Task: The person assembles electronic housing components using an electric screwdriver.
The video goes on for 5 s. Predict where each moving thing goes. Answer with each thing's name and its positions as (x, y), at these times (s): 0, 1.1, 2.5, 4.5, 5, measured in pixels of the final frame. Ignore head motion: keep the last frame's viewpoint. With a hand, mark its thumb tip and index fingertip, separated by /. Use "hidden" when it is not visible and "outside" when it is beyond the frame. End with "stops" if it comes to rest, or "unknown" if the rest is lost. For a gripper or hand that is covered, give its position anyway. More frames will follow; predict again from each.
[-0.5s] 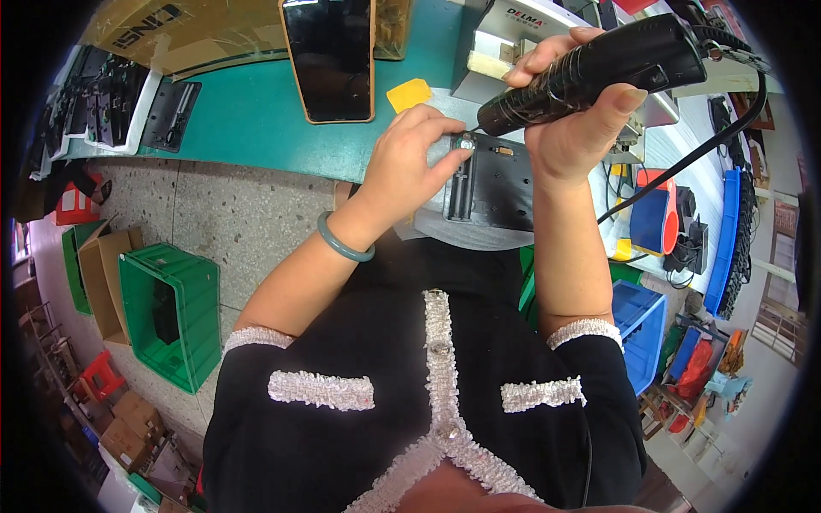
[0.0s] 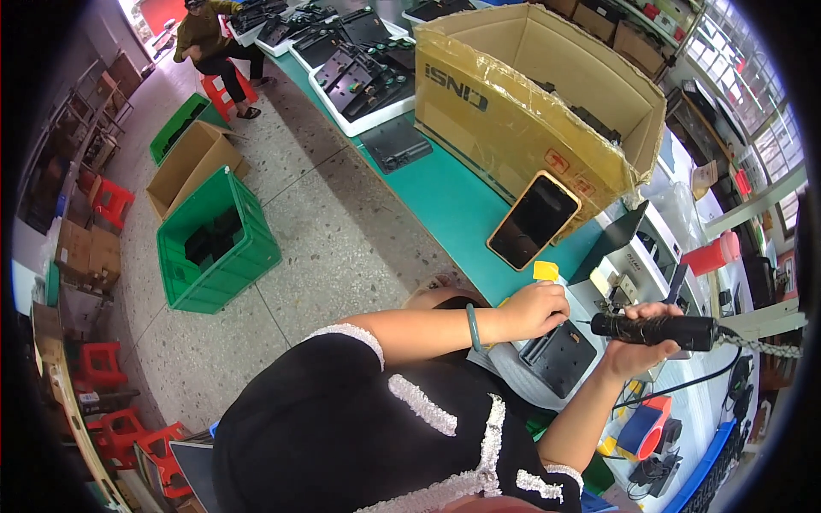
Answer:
black electric screwdriver: (654, 331) (665, 378) (648, 304) (689, 299) (666, 284)
left hand: (563, 320)/(563, 315) (549, 339)/(553, 340) (543, 329)/(555, 319) (540, 330)/(553, 318) (541, 316)/(554, 313)
right hand: (672, 351)/(670, 305) (682, 443)/(696, 353) (659, 323)/(651, 280) (705, 318)/(702, 272) (699, 280)/(691, 256)

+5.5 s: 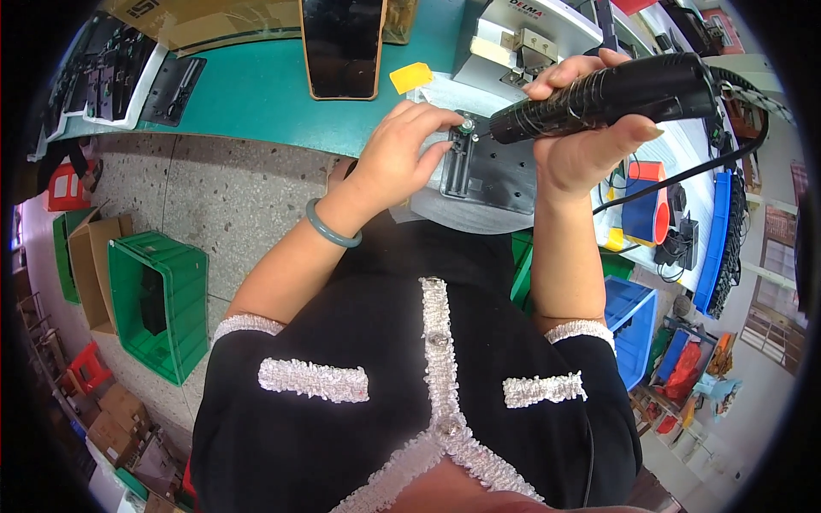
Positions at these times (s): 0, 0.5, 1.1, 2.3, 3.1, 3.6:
black electric screwdriver: (600, 99) (587, 88) (573, 82) (646, 207) (690, 250) (690, 250)
black housing plate: (491, 165) (489, 164) (484, 166) (492, 167) (580, 258) (587, 369)
left hand: (445, 144)/(456, 123) (445, 144)/(455, 122) (446, 146)/(452, 120) (465, 150)/(474, 101) (555, 234)/(609, 230) (549, 250)/(580, 252)
right hand: (659, 145)/(595, 48) (632, 124)/(579, 40) (565, 123)/(522, 43) (586, 212)/(602, 210) (568, 281)/(596, 252) (589, 378)/(593, 375)

